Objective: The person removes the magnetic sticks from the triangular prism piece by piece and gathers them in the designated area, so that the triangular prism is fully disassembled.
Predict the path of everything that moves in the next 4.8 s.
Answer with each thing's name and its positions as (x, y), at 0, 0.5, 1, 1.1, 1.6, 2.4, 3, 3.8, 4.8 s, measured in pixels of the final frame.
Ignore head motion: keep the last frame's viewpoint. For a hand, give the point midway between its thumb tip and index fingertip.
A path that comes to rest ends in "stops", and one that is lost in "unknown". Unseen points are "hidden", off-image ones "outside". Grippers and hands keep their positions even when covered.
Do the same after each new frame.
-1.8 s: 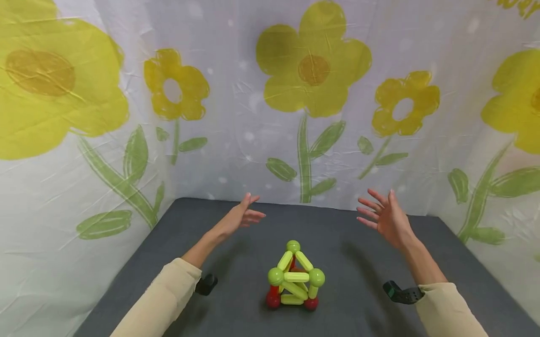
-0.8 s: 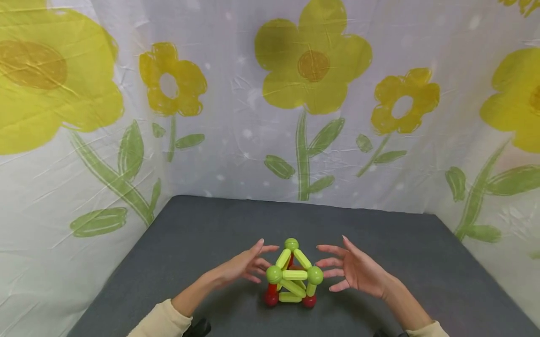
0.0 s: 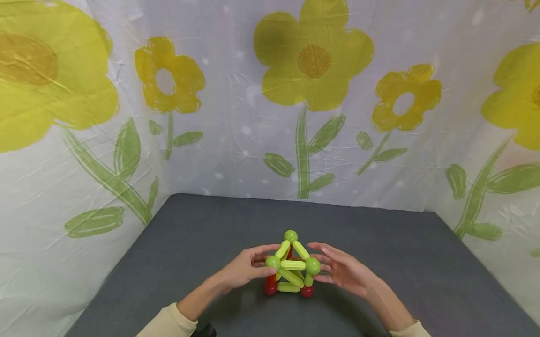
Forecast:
magnetic stick-and-ball prism: (290, 268) (287, 251) stops
green magnetic ball: (313, 267) (308, 247) (308, 247) (308, 247) (308, 247) (316, 238) (329, 224) (334, 221) (334, 218)
short lime magnetic stick: (300, 250) (296, 235) stops
short lime magnetic stick: (309, 280) (304, 261) stops
short lime magnetic stick: (293, 265) (290, 248) stops
left hand: (273, 255) (270, 240) stops
right hand: (307, 245) (298, 237) (296, 245) (296, 245) (296, 245) (308, 232) (323, 221) (327, 217) (331, 214)

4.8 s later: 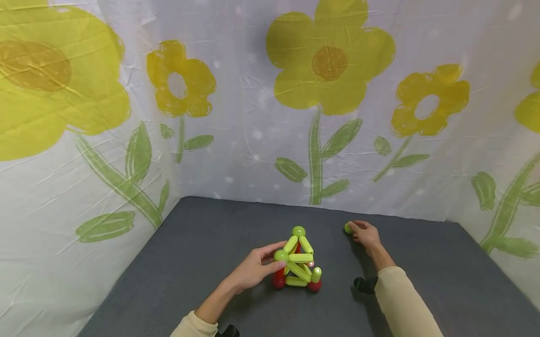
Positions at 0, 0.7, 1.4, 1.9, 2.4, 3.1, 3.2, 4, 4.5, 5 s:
short lime magnetic stick: (305, 245) (306, 245) (306, 247) (306, 246) (305, 246) (306, 247) (306, 247) (312, 249) (323, 247) (344, 245)
right hand: (344, 222) (357, 223) (345, 224) (325, 231) (306, 237) (295, 239) (294, 240) (299, 242) (314, 239) (339, 238)

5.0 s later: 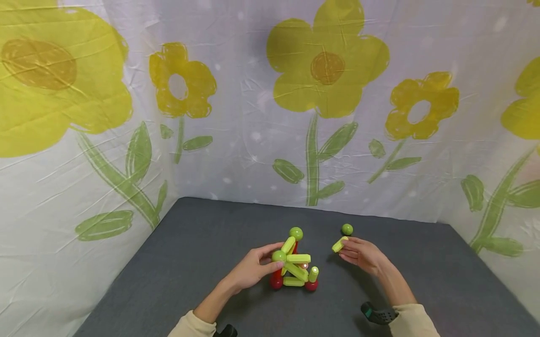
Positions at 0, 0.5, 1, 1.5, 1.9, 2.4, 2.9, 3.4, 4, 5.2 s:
short lime magnetic stick: (340, 244) (351, 240) stops
short lime magnetic stick: (313, 274) (313, 274) (313, 274) (313, 274) (313, 274) (314, 274) (314, 274) (313, 274) (314, 274) (321, 252)
right hand: (335, 238) (348, 238) (351, 238) (349, 240) (352, 238) (352, 233) (328, 237) (313, 250) (303, 272) (312, 249)

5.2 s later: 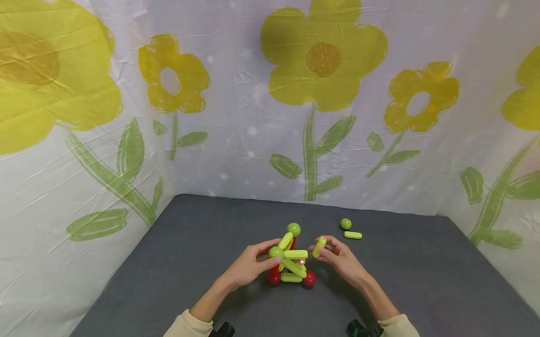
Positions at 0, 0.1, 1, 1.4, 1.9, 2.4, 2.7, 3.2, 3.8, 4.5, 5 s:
short lime magnetic stick: (319, 247) (322, 246) (347, 240) (353, 239) stops
right hand: (310, 245) (311, 242) (342, 231) (349, 233) (353, 237) (353, 238) (350, 237) (352, 238) (356, 238) (338, 226) (311, 229)

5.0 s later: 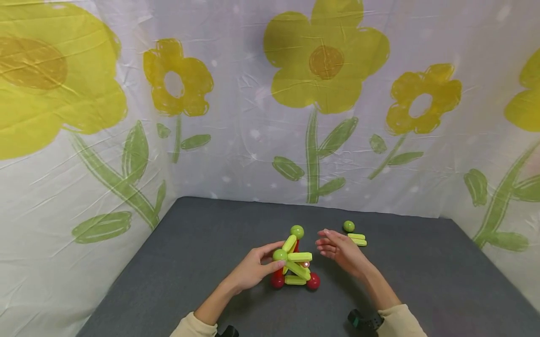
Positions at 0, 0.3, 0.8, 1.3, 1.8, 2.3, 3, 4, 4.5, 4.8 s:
short lime magnetic stick: (300, 256) (300, 256) (300, 257) (301, 256) (312, 244) (331, 233) (338, 234) (345, 243) (353, 246) (358, 246)
right hand: (314, 232) (305, 235) (293, 244) (291, 251) (303, 234) (319, 228) (328, 231) (339, 237) (349, 240) (355, 242)

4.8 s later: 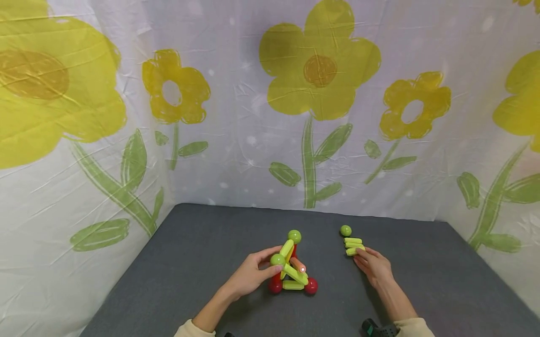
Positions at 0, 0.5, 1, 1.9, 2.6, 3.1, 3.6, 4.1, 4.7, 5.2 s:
long orange magnetic stick: (298, 265) (298, 265) (298, 265) (298, 265) (298, 266) (297, 266) (298, 266) (299, 266) (305, 260) (310, 251)
right hand: (352, 247) (356, 248) (356, 249) (349, 238) (312, 242) (299, 254) (289, 259) (290, 257) (297, 253) (301, 246)

